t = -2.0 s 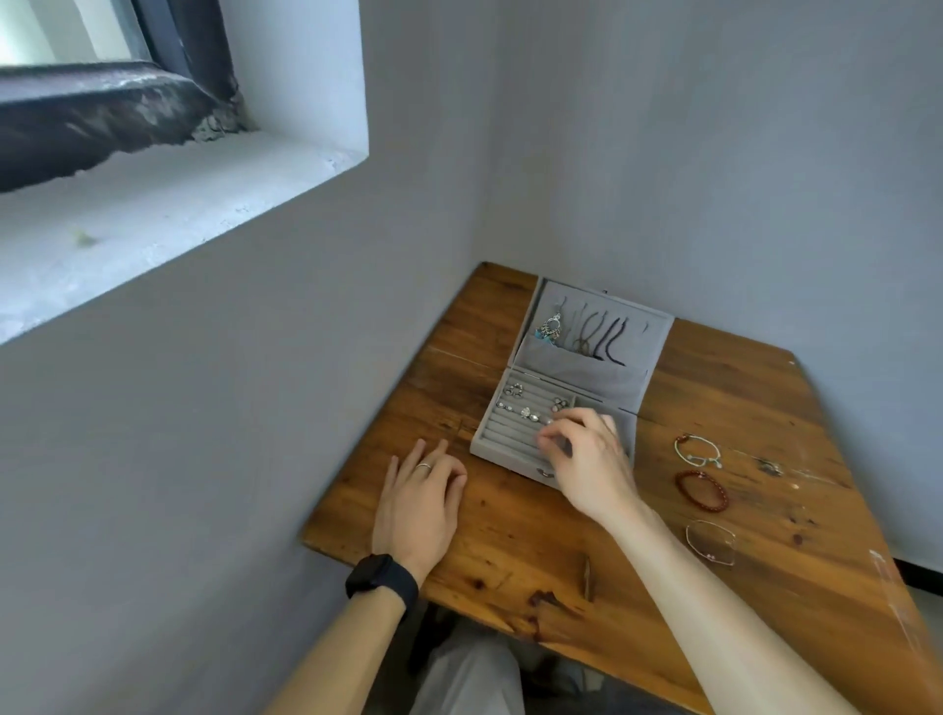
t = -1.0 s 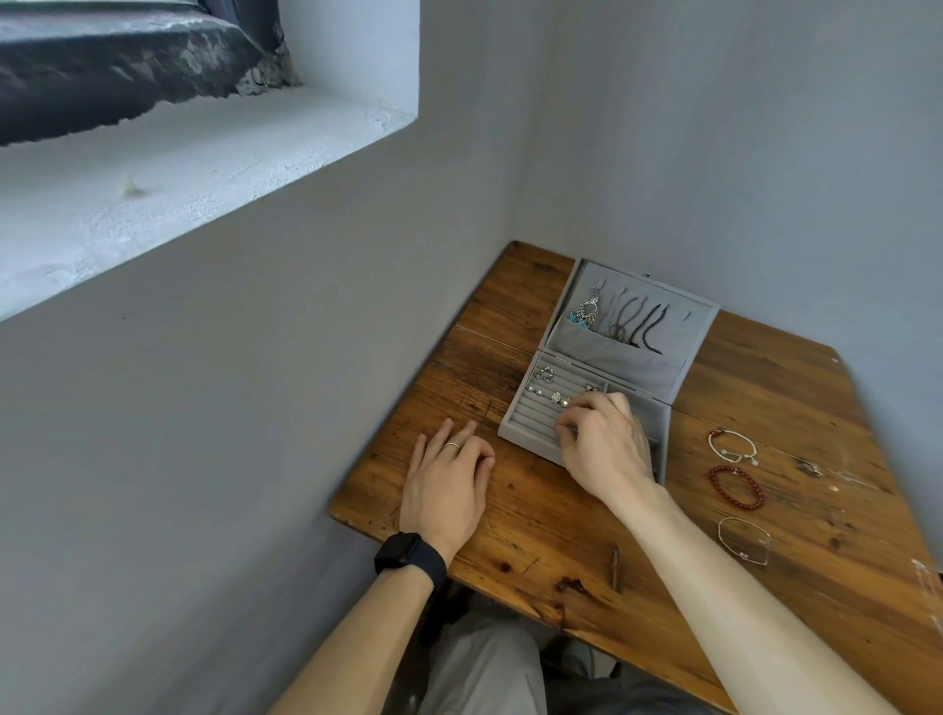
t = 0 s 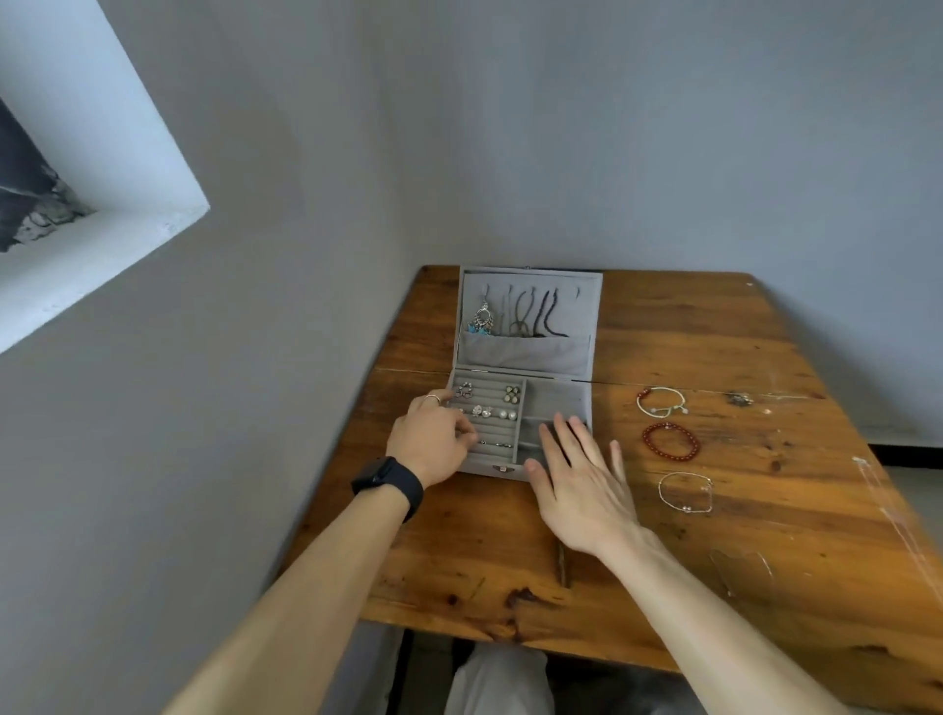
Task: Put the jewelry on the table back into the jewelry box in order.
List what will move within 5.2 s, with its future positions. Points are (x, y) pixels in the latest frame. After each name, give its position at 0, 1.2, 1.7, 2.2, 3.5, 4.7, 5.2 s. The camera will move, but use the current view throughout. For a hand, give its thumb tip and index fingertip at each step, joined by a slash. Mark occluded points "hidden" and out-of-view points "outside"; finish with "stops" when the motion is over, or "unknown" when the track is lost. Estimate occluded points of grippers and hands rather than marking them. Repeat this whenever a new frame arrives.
small silver stud earring: hidden hidden hidden (696, 599) (779, 614) (664, 576) (484, 436)
left hand: (475, 430)/(475, 433) (485, 454)/(485, 442) (488, 474)/(494, 454) (595, 585)/(573, 520) (612, 586)/(595, 533) (423, 491)/(427, 486) (401, 489)/(408, 489)
right hand: (531, 455)/(544, 419) (532, 457)/(545, 422) (541, 463)/(546, 426) (733, 648)/(730, 611) (779, 618)/(775, 607) (668, 589)/(659, 583) (489, 441)/(479, 440)

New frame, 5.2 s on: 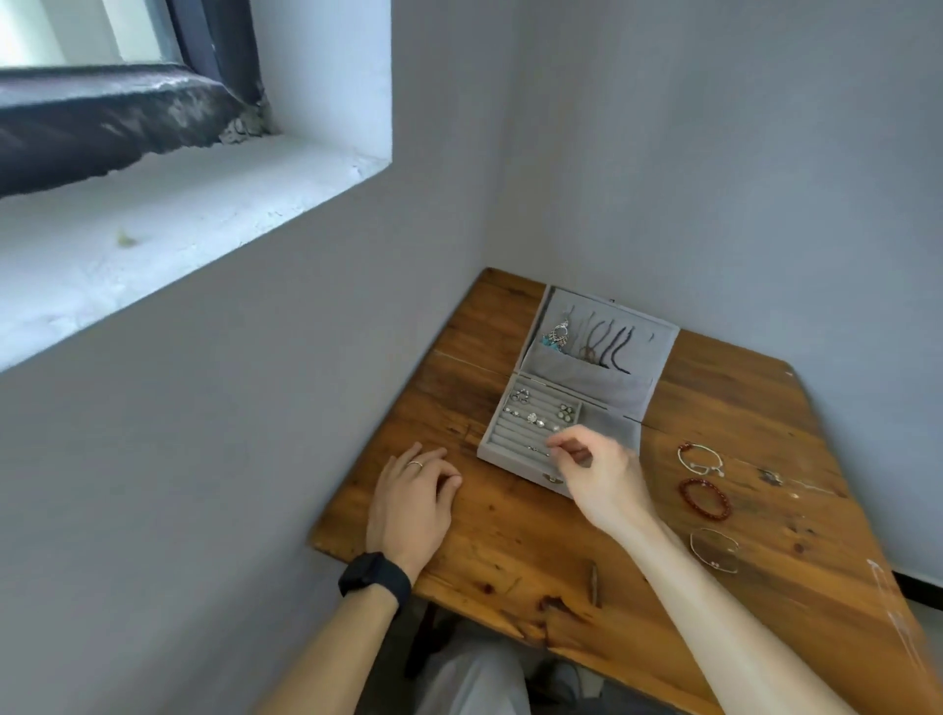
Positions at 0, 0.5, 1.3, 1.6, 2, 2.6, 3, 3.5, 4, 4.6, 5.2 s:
small silver stud earring: (550, 444) (505, 431) (506, 431) (504, 437) (504, 437) (504, 437) hidden hidden hidden hidden hidden
small silver stud earring: hidden hidden hidden hidden hidden (467, 438) (503, 434) (509, 435) (509, 436) (508, 435) hidden
left hand: (453, 471)/(457, 473) (454, 471)/(459, 470) (457, 471)/(459, 471) (456, 472)/(458, 472) (455, 473)/(458, 471) (470, 439)/(471, 436) (503, 427)/(503, 428) (510, 425)/(507, 422) (493, 439)/(501, 430) (495, 440)/(500, 427) (569, 558)/(574, 501)
right hand: (554, 450)/(543, 446) (507, 427)/(505, 428) (507, 424)/(507, 426) (535, 445)/(513, 422) (534, 451)/(514, 423) (577, 464)/(597, 437) (576, 462)/(596, 436) (577, 463)/(597, 435) (577, 462)/(598, 435) (576, 463)/(598, 436) (595, 494)/(592, 463)

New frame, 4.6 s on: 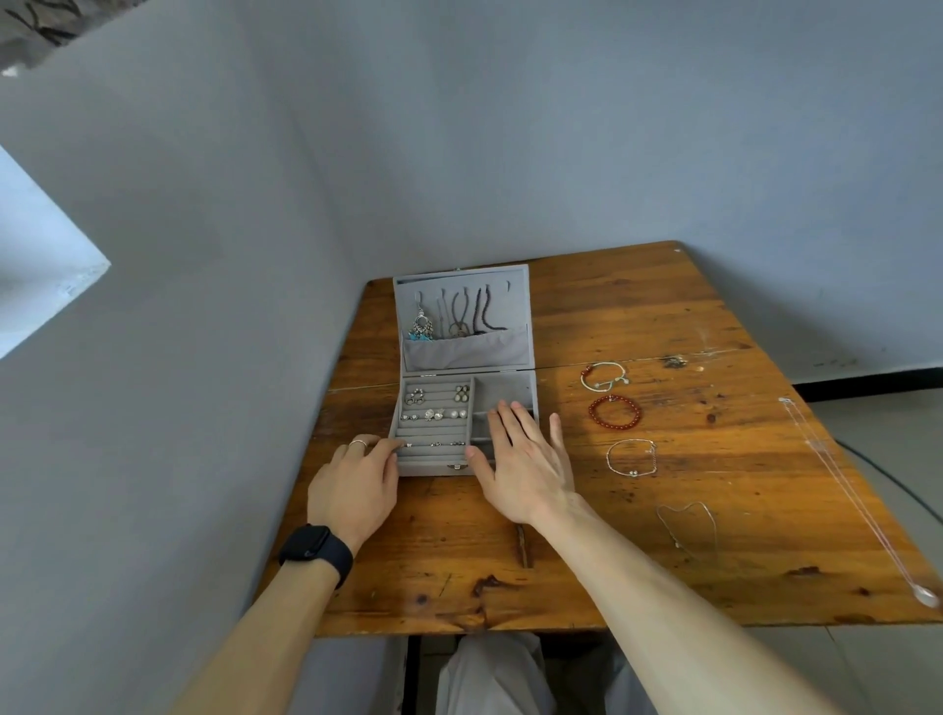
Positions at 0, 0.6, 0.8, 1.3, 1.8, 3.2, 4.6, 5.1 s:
silver bangle with red beads: (604, 376) (604, 376) (604, 376) (604, 376) (595, 378) (521, 452) (520, 412) (520, 413)
left hand: (391, 454)/(397, 439) (490, 534)/(477, 479) (475, 510)/(449, 455) (460, 492)/(451, 461) (457, 469)/(456, 457) (504, 418)/(508, 428) (513, 396)/(509, 395) (516, 406)/(503, 417)
right hand: (471, 441)/(494, 402) (496, 462)/(494, 432) (503, 478)/(499, 443) (600, 387)/(612, 369) (613, 381)/(604, 379) (581, 417)/(575, 418) (632, 397)/(627, 408) (633, 395)/(627, 408)

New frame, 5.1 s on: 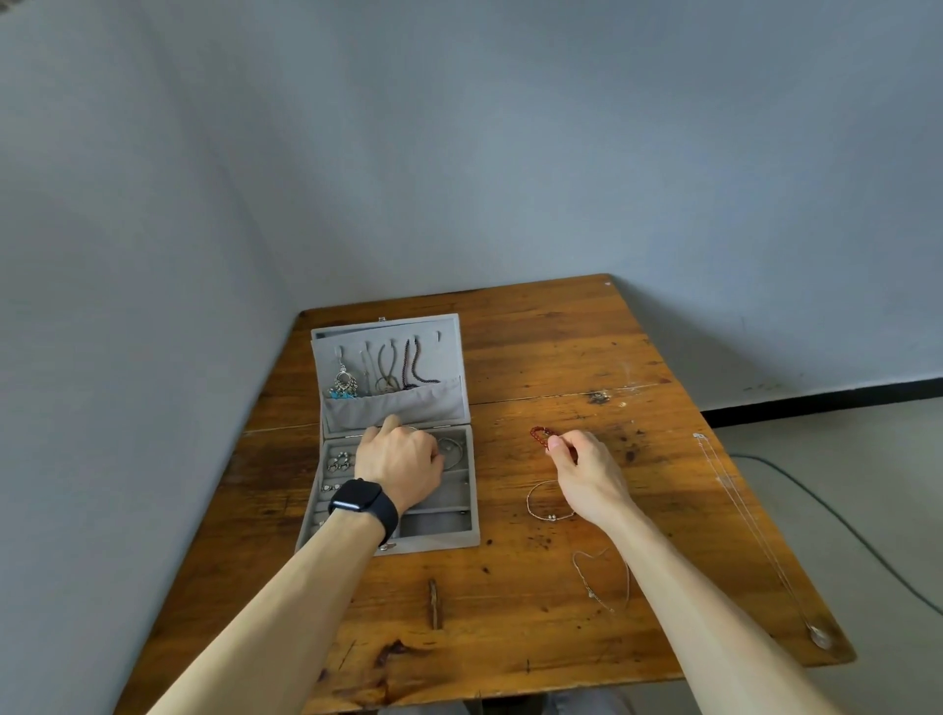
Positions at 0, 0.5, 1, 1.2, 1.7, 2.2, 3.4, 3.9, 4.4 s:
red bead bracelet: (545, 438) (545, 418) (427, 444) (435, 450) (435, 450) stops
thin silver bangle: (550, 501) (550, 501) hidden hidden hidden hidden (496, 488) (421, 489) (436, 498)
left hand: (436, 448)/(425, 459) (407, 503)/(389, 456) (401, 512)/(379, 469) (399, 511)/(376, 465) (401, 510)/(378, 466) (401, 511)/(375, 465) (402, 509)/(374, 461) (399, 512)/(374, 462) (400, 514)/(412, 487)
right hand: (554, 434)/(551, 446) (540, 419)/(542, 411) (425, 432)/(422, 431) (438, 439)/(438, 438) (442, 436)/(442, 435) (446, 451)/(443, 436) (504, 461)/(502, 462) (424, 470)/(419, 470) (444, 485)/(441, 482)

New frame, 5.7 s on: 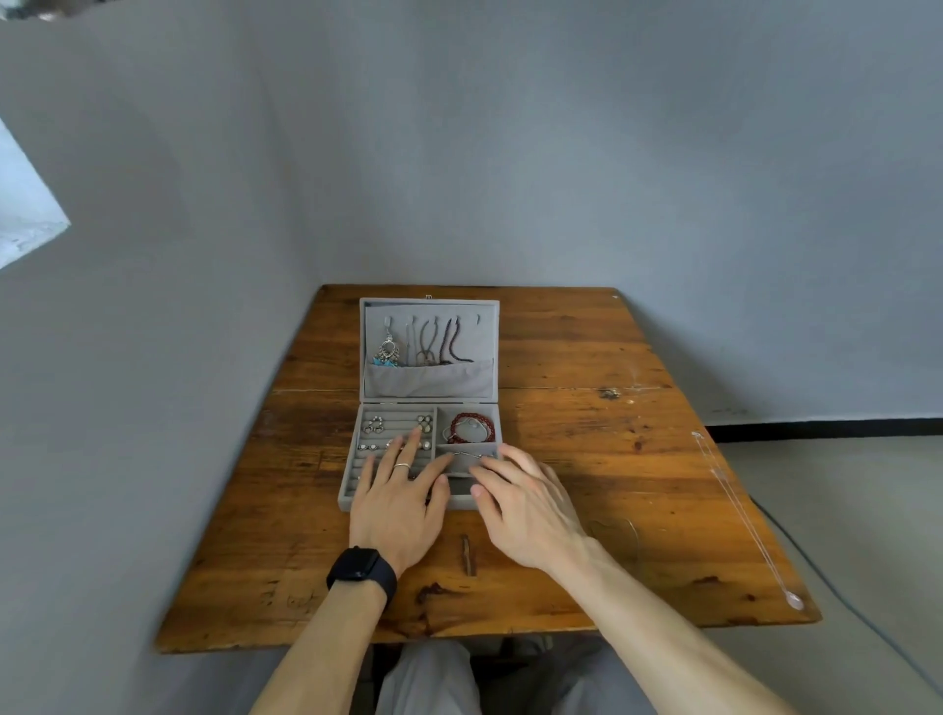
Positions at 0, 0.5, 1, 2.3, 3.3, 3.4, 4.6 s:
long silver pendant necklace: (744, 517) (744, 517) (748, 517) (924, 696) (654, 537) (648, 533) (628, 403)
left hand: (440, 473)/(445, 446) (438, 472)/(445, 435) (682, 563)/(671, 498) outside (568, 576)/(578, 549) (563, 571)/(576, 526) (557, 389)/(560, 393)
right hand: (480, 484)/(475, 465) (486, 485)/(482, 452) (794, 612)/(803, 595) outside (759, 523)/(755, 531) (745, 546)/(735, 547) (702, 400)/(695, 397)

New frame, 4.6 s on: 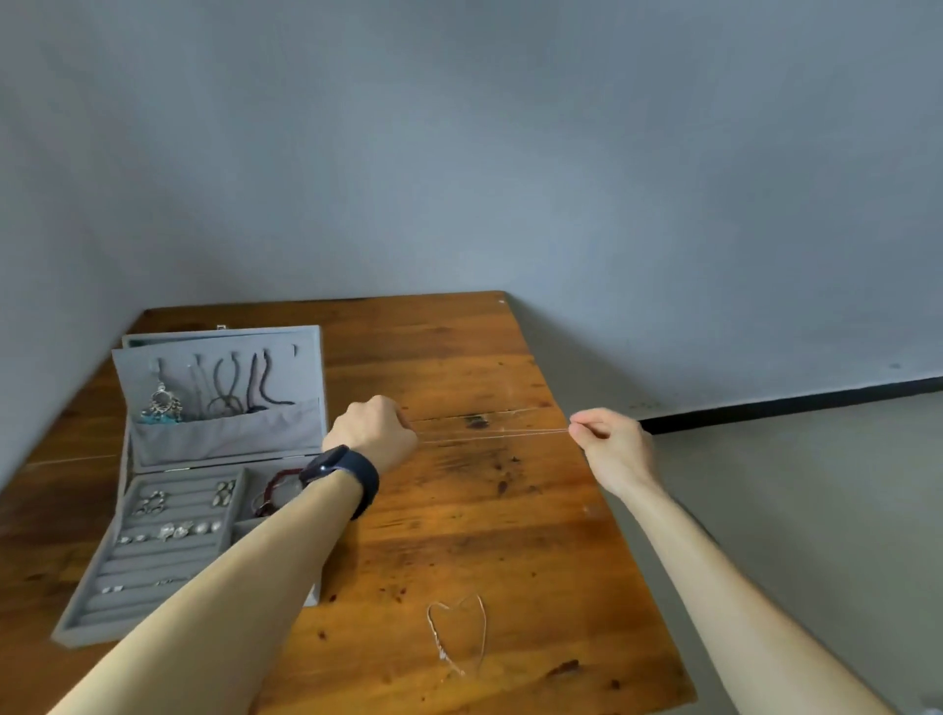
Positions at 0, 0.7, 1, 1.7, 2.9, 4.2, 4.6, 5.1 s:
long silver pendant necklace: (492, 435) (478, 418) (483, 417) (474, 418) stops
fine silver chain bracelet: (457, 631) (457, 631) (457, 631) (457, 631) (583, 530) (542, 442) (545, 441) (544, 450)
left hand: (402, 429)/(407, 432) (397, 413)/(404, 414) (403, 416)/(401, 413) (395, 702)/(387, 610) (451, 553)/(450, 495) (514, 452)/(518, 434) (524, 459)/(522, 442) (522, 456)/(511, 452)
right hand: (574, 424)/(566, 421) (554, 407)/(555, 405) (559, 414)/(563, 399) (449, 669)/(456, 632) (587, 506)/(574, 501) (565, 431)/(558, 431) (571, 438)/(562, 425) (572, 470)/(570, 459)

